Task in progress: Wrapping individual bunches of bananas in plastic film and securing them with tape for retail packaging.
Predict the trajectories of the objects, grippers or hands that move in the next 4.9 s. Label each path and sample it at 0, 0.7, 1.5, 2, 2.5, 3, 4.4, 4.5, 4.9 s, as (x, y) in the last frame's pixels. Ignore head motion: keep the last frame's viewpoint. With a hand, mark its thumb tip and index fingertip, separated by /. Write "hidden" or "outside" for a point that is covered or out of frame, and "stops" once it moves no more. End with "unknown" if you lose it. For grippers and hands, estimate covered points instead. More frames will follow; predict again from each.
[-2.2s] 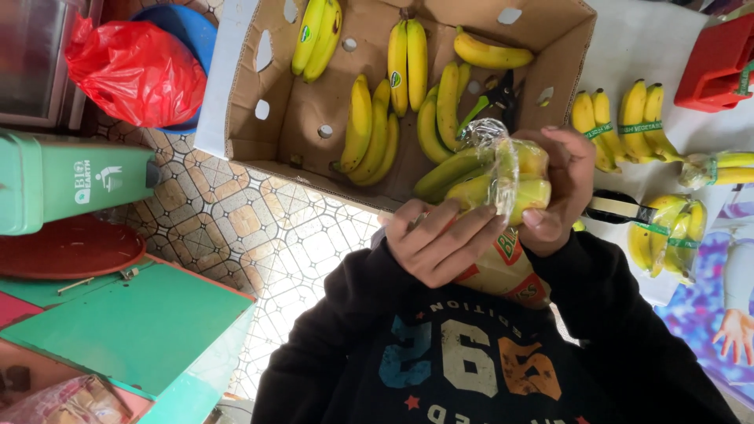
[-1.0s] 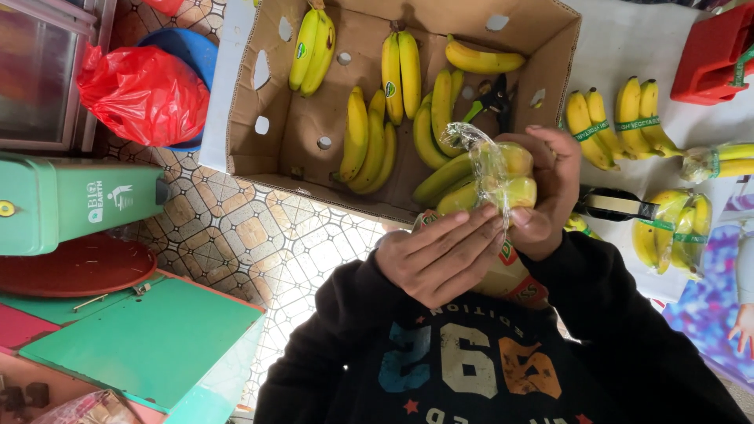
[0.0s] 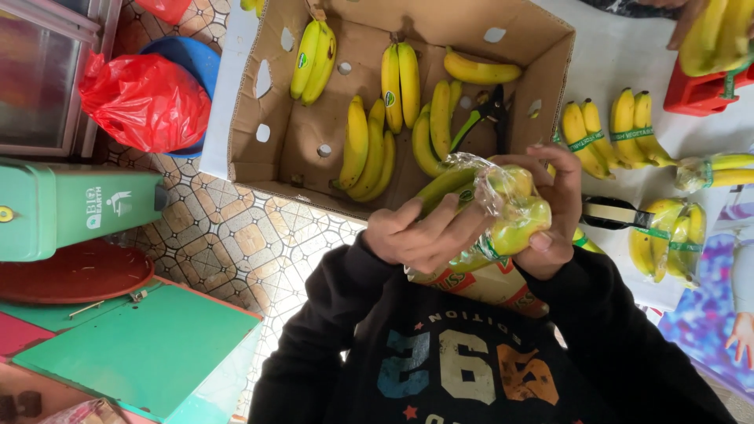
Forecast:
banana bunch in clear film with green tape: (509, 218) (506, 241) (503, 268) (501, 264) (505, 274) (500, 297) (479, 300) (474, 298) (466, 292)
left hand: (478, 222)/(488, 208) (419, 160)/(433, 156) (425, 151)/(433, 152) (403, 188)/(411, 185) (400, 204)/(402, 200) (461, 212)/(465, 205) (470, 217)/(460, 205) (475, 219)/(465, 204) (449, 163)/(423, 191)
right hand: (536, 235)/(541, 152) (566, 239)/(519, 150) (561, 265)/(492, 178) (558, 272)/(498, 180) (554, 287)/(501, 199) (573, 319)/(496, 239) (507, 326)/(484, 180) (506, 326)/(492, 174) (511, 325)/(497, 168)

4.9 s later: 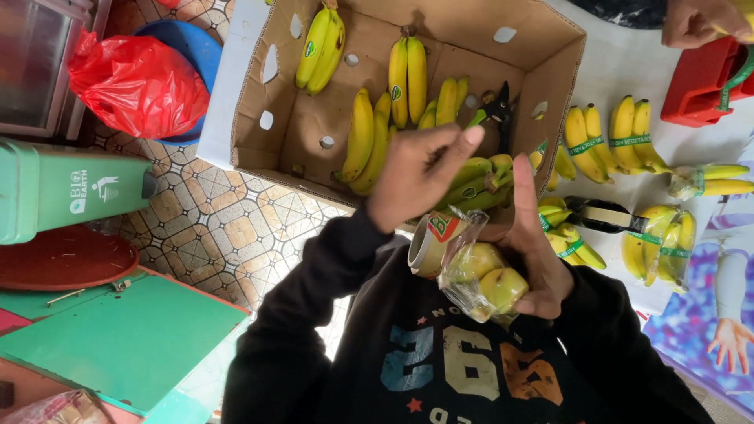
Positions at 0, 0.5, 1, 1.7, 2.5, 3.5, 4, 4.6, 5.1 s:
banana bunch in clear film with green tape: (485, 280) (476, 284) (475, 276) (497, 270) (504, 250) (485, 263) (484, 258) (491, 268) (488, 288)
left hand: (473, 149)/(442, 178) (493, 231)/(454, 242) (487, 209)/(476, 238) (494, 241)/(494, 255) (477, 280)/(491, 285) (436, 169)/(437, 172) (447, 221)/(440, 162) (457, 219)/(450, 172) (459, 258)/(446, 238)
right hand: (534, 312)/(519, 157) (467, 297)/(535, 163) (461, 297)/(545, 173) (471, 264)/(557, 152) (496, 278)/(565, 153) (487, 294)/(549, 172) (490, 283)/(552, 164) (503, 296)/(556, 170) (508, 323)/(539, 193)

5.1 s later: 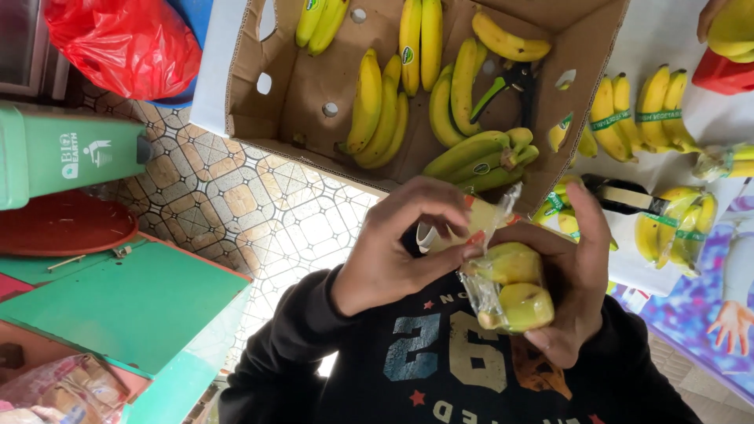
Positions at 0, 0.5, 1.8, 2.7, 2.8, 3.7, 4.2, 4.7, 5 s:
banana bunch in clear film with green tape: (510, 289) (502, 299) (473, 301) (497, 261) (506, 232) (521, 195) (510, 201) (454, 240) (429, 251)
Bliss plastic film roll: (471, 226) (471, 226) (471, 226) (471, 226) (471, 226) (454, 163) (442, 156) (418, 127) (418, 127)
left hand: (478, 253)/(467, 232) (445, 251)/(466, 261) (479, 247)/(475, 248) (459, 302)/(451, 212) (453, 249)/(465, 177) (416, 115)/(410, 112) (417, 106)/(411, 82) (461, 197)/(462, 153) (435, 212)/(444, 194)
right hand: (531, 329)/(574, 182) (524, 347)/(575, 209) (471, 345)/(523, 214) (486, 260)/(596, 218) (502, 230)/(580, 198) (606, 175)/(587, 115) (539, 226)/(600, 158) (535, 199)/(487, 128) (517, 201)/(468, 141)

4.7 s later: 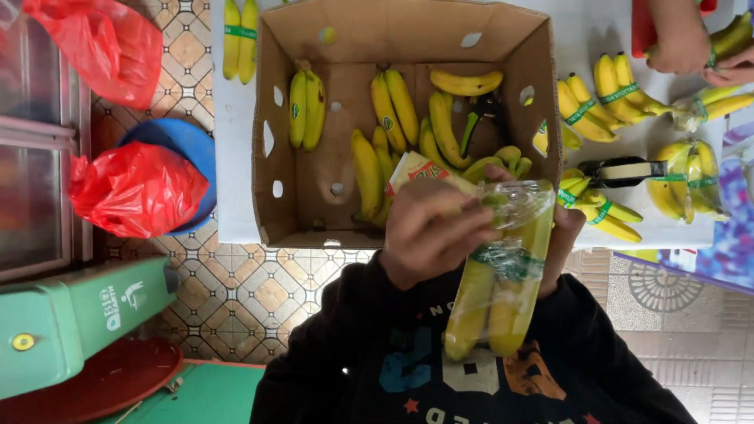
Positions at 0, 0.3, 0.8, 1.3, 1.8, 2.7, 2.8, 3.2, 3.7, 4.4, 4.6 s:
banana bunch in clear film with green tape: (504, 265) (486, 282) (487, 289) (493, 292) (496, 297) (497, 300) (493, 299) (493, 296) (502, 299) (520, 261) (515, 251)
left hand: (497, 227)/(485, 194) (482, 248)/(483, 231) (483, 262)/(484, 248) (473, 249)/(484, 242) (459, 236)/(468, 233) (449, 244)/(468, 231) (454, 241)/(466, 227) (500, 237)/(494, 216) (507, 234)/(511, 232) (530, 335)/(499, 232) (523, 331)/(510, 211)
right hand: (558, 207)/(491, 164) (541, 213)/(478, 178) (538, 221)/(472, 186) (538, 232)/(471, 194) (540, 238)/(473, 200) (542, 246)/(476, 214) (535, 241)/(474, 221) (538, 236)/(479, 206) (549, 248)/(486, 225) (513, 299)/(584, 221) (494, 298)/(587, 203)

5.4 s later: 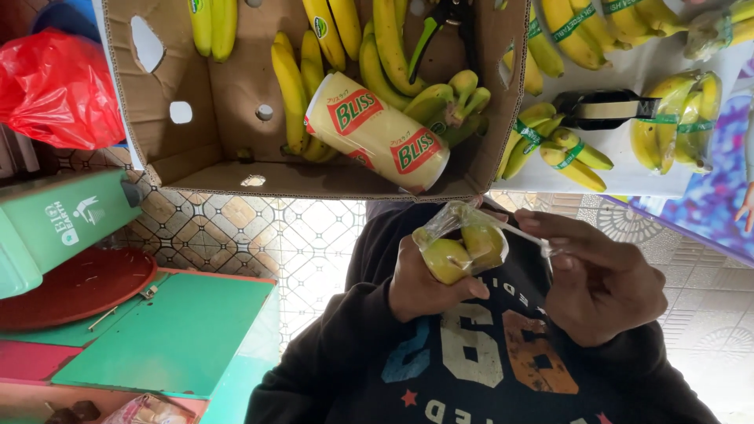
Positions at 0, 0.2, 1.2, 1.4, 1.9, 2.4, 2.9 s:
banana bunch in clear film with green tape: (462, 245) (460, 243) (445, 258) (437, 261) (437, 277) (451, 280) (442, 288)
left hand: (487, 293)/(487, 232) (488, 290)/(473, 243) (494, 315)/(466, 226) (493, 314)/(468, 228) (482, 325)/(470, 248) (493, 334)/(475, 252) (490, 320)/(471, 261)
right hand: (561, 255)/(558, 244) (572, 256)/(558, 238) (485, 294)/(496, 276) (461, 285)/(457, 257) (466, 311)/(458, 283) (487, 312)/(476, 289) (470, 320)/(456, 299)

